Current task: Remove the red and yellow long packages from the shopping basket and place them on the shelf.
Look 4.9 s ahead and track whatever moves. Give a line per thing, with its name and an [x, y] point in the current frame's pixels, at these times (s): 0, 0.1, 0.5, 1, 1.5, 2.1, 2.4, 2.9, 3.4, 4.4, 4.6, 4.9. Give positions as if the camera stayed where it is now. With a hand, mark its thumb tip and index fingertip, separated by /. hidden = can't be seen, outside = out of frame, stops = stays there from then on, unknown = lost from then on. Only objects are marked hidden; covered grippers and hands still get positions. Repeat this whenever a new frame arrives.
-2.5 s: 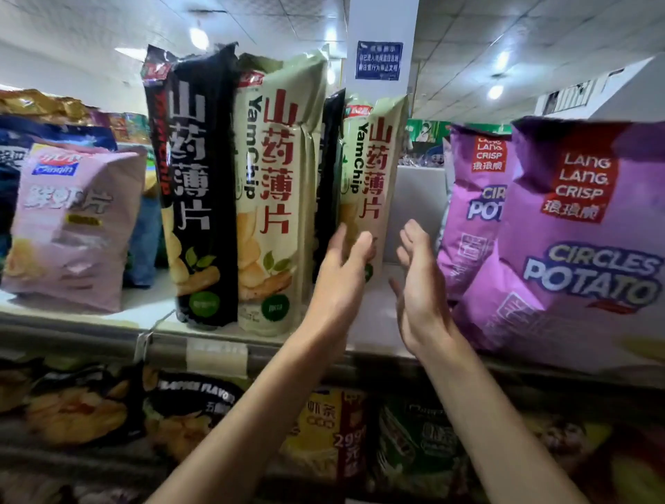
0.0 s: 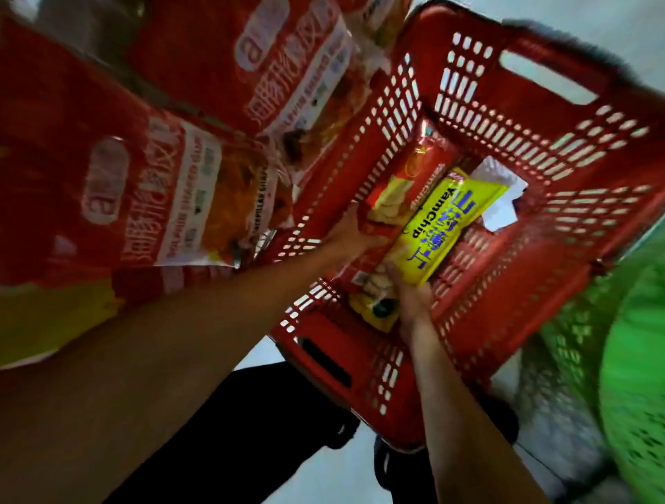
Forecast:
red YamChip package: [396, 203] [396, 219] [417, 249] hidden hidden hidden hidden hidden hidden hidden hidden hidden
yellow YamChip package: hidden [430, 258] [503, 314] hidden hidden hidden hidden hidden hidden hidden hidden hidden
left hand: [387, 245]/[351, 208] [381, 259]/[356, 222] [428, 286]/[402, 243] unknown

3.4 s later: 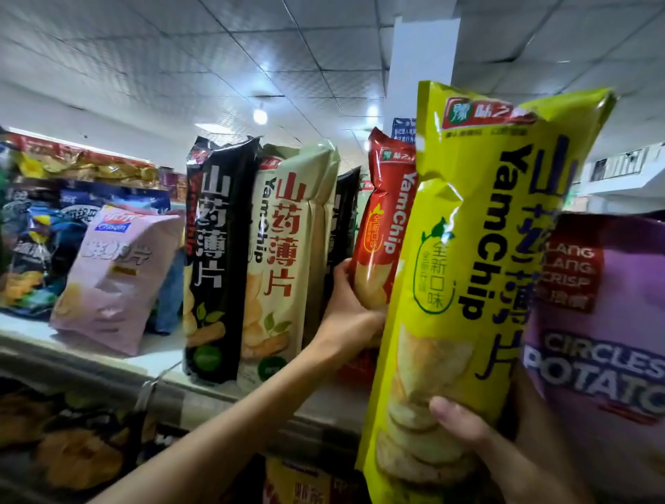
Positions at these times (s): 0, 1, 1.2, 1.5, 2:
red YamChip package: [380, 255] [347, 255] [342, 242] [342, 242] hidden
yellow YamChip package: [468, 301] [394, 281] [385, 280] [365, 276] [361, 281]
left hand: [413, 311]/[364, 259] [345, 269]/[332, 262] [340, 291]/[327, 267] [341, 302]/[320, 262] [336, 315]/[320, 268]
right hand: [439, 461]/[446, 342] [374, 337]/[389, 304] [363, 333]/[381, 301] [338, 327]/[365, 294] [341, 335]/[369, 303]

